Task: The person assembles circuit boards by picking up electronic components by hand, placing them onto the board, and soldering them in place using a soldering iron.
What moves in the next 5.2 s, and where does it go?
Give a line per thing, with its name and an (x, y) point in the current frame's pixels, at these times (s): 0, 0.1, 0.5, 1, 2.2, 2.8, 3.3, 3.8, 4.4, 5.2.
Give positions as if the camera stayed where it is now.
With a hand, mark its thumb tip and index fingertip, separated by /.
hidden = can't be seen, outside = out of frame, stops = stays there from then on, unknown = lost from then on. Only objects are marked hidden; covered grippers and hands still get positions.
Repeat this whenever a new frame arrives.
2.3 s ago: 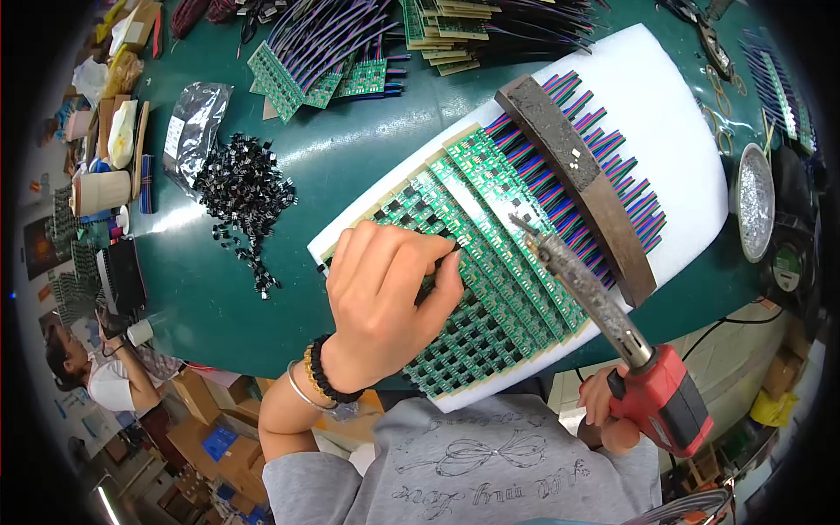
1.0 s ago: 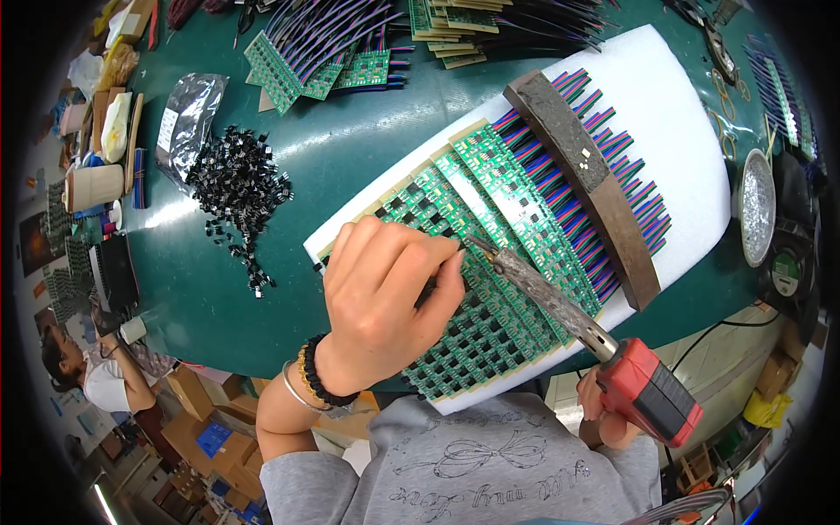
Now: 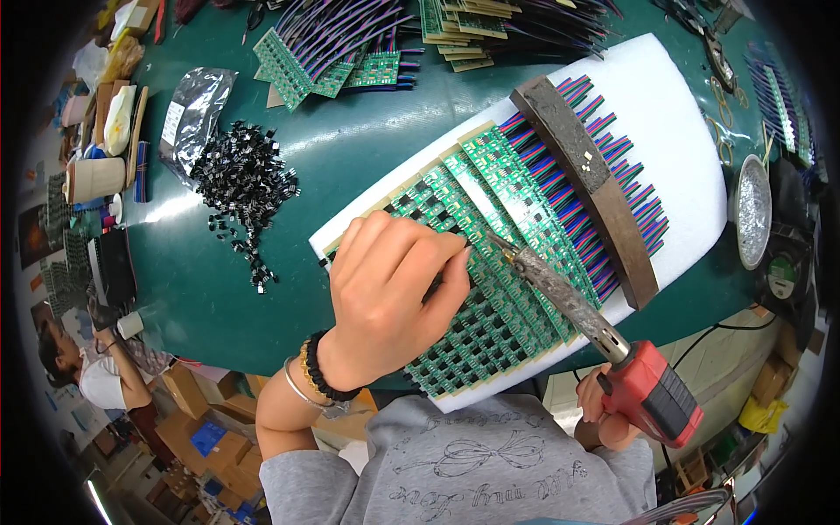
red and black soldering gun: (634, 367) (642, 365) (658, 364) (645, 357) (653, 351) (631, 384) (622, 382) (631, 380) (653, 350) (649, 340)
small black electronic component: hidden hidden hidden (284, 261) (482, 282) (468, 261) (474, 260) (476, 257) hidden hidden
left hand: (450, 253)/(451, 249) (451, 252)/(450, 249) (369, 269)/(361, 261) (281, 271)/(276, 267) (462, 294)/(472, 288) (451, 271)/(456, 262) (453, 272)/(461, 263) (453, 272)/(461, 263) (313, 245)/(304, 233) (471, 416)/(487, 428)
right hand: (583, 431)/(598, 413) (610, 438)/(607, 399) (636, 437)/(620, 353) (623, 441)/(610, 341) (577, 396)/(608, 354) (597, 463)/(589, 420) (578, 461)/(594, 398) (608, 446)/(598, 403) (639, 425)/(633, 341) (570, 408)/(602, 341)

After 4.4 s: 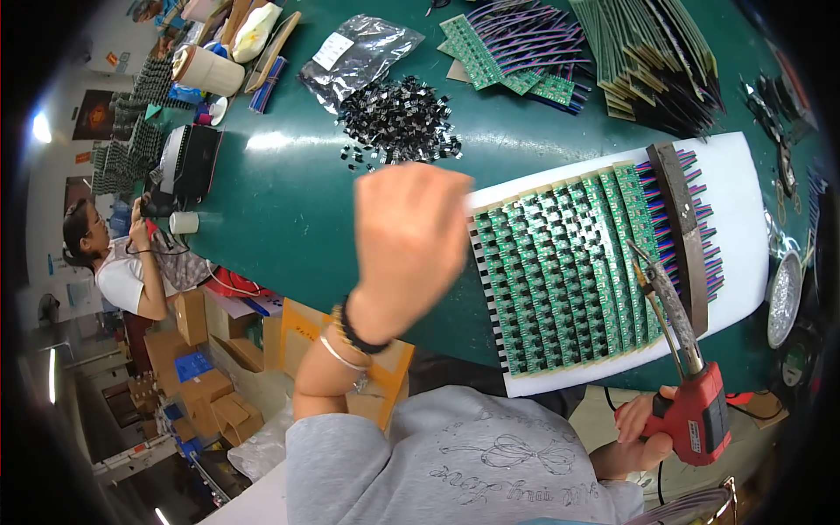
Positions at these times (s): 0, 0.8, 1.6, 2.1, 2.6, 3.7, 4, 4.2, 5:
red and black soldering gun: (692, 387) (695, 371) (695, 354) (689, 360) (674, 430) (647, 424) (643, 428) (649, 434) (766, 397)
small black electronic component: hidden (596, 396) (621, 407) (609, 340) (590, 272) (590, 274) (593, 273) (594, 273) hidden
left hand: (459, 202)/(462, 187) (552, 394)/(572, 402) (576, 421)/(616, 405) (568, 364)/(592, 354) (575, 275)/(588, 270) (573, 277)/(584, 273) unknown
right hand: (667, 451)/(675, 379) (621, 417)/(658, 365) (606, 405)/(647, 353) (621, 401)/(664, 351) (622, 465)/(625, 460) (600, 483)/(619, 433) (593, 482)/(623, 432) (589, 482)/(616, 446) (742, 405)/(753, 391)

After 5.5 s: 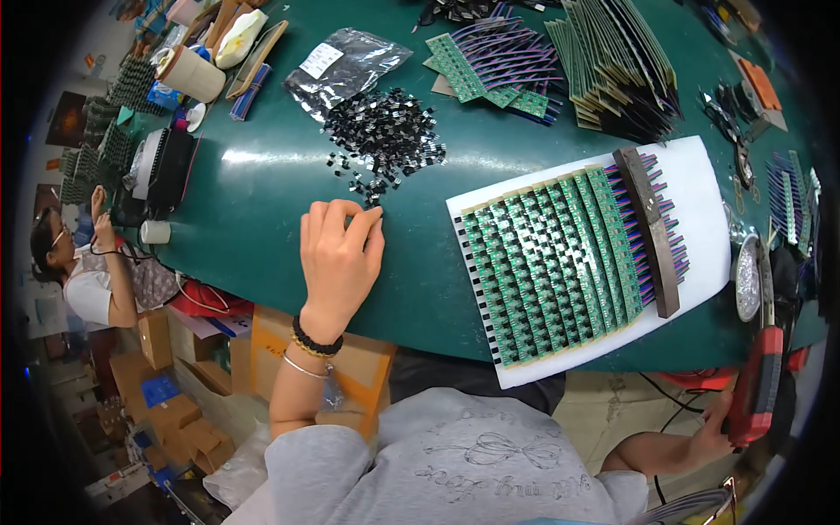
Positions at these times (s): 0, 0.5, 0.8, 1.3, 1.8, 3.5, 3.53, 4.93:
red and black soldering gun: (765, 352) (677, 355) (648, 322) (623, 344) (675, 400) (644, 422) (645, 421) (685, 370)
small black electronic component: (381, 211) (404, 218) (587, 377) (593, 384) (574, 278) (578, 276) (578, 277) hidden
left hand: (376, 222)/(375, 211) (394, 225)/(392, 222) (572, 377)/(587, 365) (556, 401)/(588, 376) (556, 281)/(569, 275) (559, 282)/(573, 276) (559, 282)/(572, 276) (485, 289)/(515, 275)
right hand: (725, 389)/(729, 389) (622, 388)/(653, 361) (573, 383)/(610, 329) (566, 406)/(572, 390) (639, 470)/(651, 388) (615, 470)/(606, 441) (615, 470)/(607, 441) (637, 420)/(652, 364)

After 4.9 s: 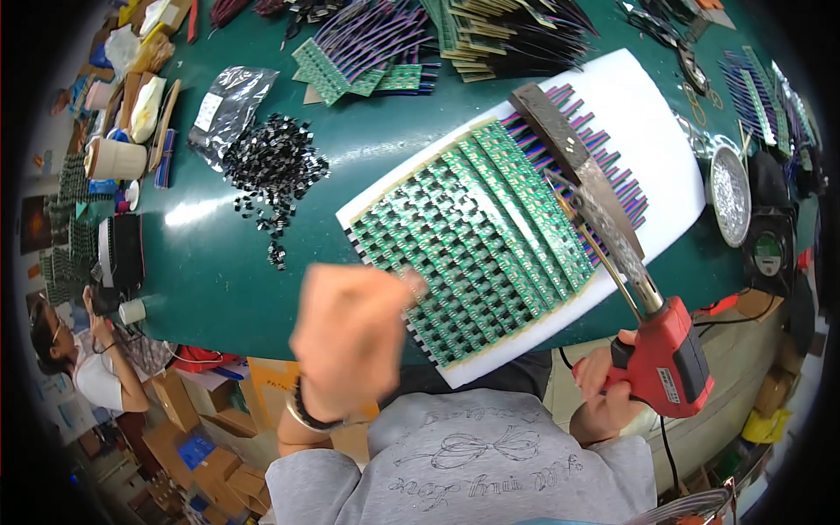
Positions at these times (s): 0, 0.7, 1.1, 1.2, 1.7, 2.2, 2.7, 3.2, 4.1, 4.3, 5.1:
red and black soldering gun: (661, 325) (650, 299) (641, 330) (654, 355) (636, 388) (626, 381) (630, 383) (633, 389) (629, 385) (635, 385) (660, 333)
small black electronic component: (420, 287) (568, 364) (521, 293) (508, 274) (498, 266) (498, 263) (499, 265) (497, 265) (498, 264) (501, 264) hidden
left hand: (379, 300)/(395, 281) (533, 390)/(566, 367) (506, 350)/(522, 328) (489, 284)/(500, 275) (484, 275)/(491, 265) (483, 275)/(491, 265) (484, 273)/(491, 267) (482, 274)/(488, 268) (482, 274)/(488, 268) (484, 274)/(490, 268) (434, 273)/(434, 266)
right hand: (613, 394)/(620, 326) (570, 372)/(606, 319) (570, 387)/(606, 327) (580, 417)/(611, 338) (618, 453)/(601, 419) (599, 457)/(596, 397) (608, 446)/(600, 398) (612, 447)/(600, 409) (602, 453)/(603, 393) (605, 448)/(598, 402) (649, 405)/(631, 326)

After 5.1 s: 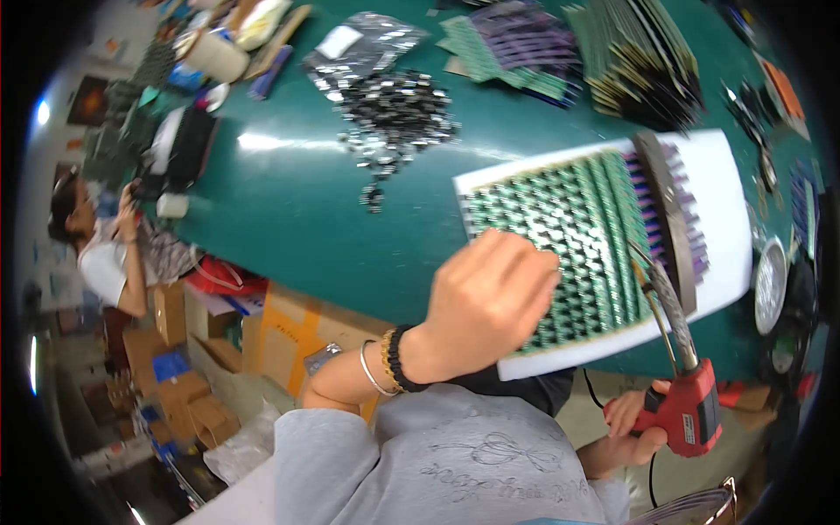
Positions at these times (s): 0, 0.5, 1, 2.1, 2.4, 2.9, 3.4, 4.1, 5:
red and black soldering gun: (688, 386) (669, 371) (678, 347) (662, 354) (670, 382) (644, 449) (634, 430) (635, 434) (695, 391)
small black electronic component: hidden (384, 206) (396, 206) (598, 391) (589, 315) (590, 294) (588, 293) (587, 293) hidden
left hand: (532, 267)/(540, 259) (382, 212)/(375, 210) (398, 210)/(391, 211) (566, 406)/(589, 391) (570, 322)/(588, 317) (572, 298)/(586, 293) (570, 298)/(588, 291) (569, 296)/(588, 290) (579, 298)/(582, 285)
right hand: (662, 447)/(663, 375) (647, 439)/(648, 367) (656, 409)/(652, 349) (593, 395)/(635, 356) (607, 422)/(642, 372) (617, 500)/(616, 431) (616, 482)/(632, 439) (608, 487)/(630, 439) (663, 458)/(664, 380)

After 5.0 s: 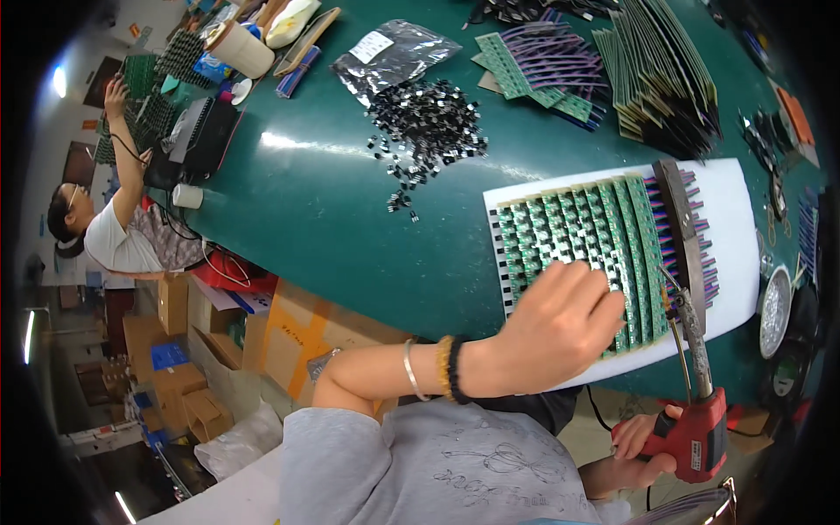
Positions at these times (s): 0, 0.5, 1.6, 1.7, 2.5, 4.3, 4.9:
red and black soldering gun: (701, 409) (692, 399) (674, 344) (674, 344) (657, 455) (638, 466) (696, 427)
small black electronic component: hidden (416, 214) (613, 395) (615, 395) hidden (608, 320) hidden
left hand: (596, 314)/(600, 301) (408, 214)/(407, 207) (590, 404)/(613, 392) (591, 401)/(613, 392) unknown
right hand: (667, 475)/(672, 398) (669, 465)/(670, 393) (612, 388)/(652, 354) (612, 390)/(651, 356) (629, 501)/(629, 445) (604, 501)/(610, 473) (662, 485)/(669, 415)

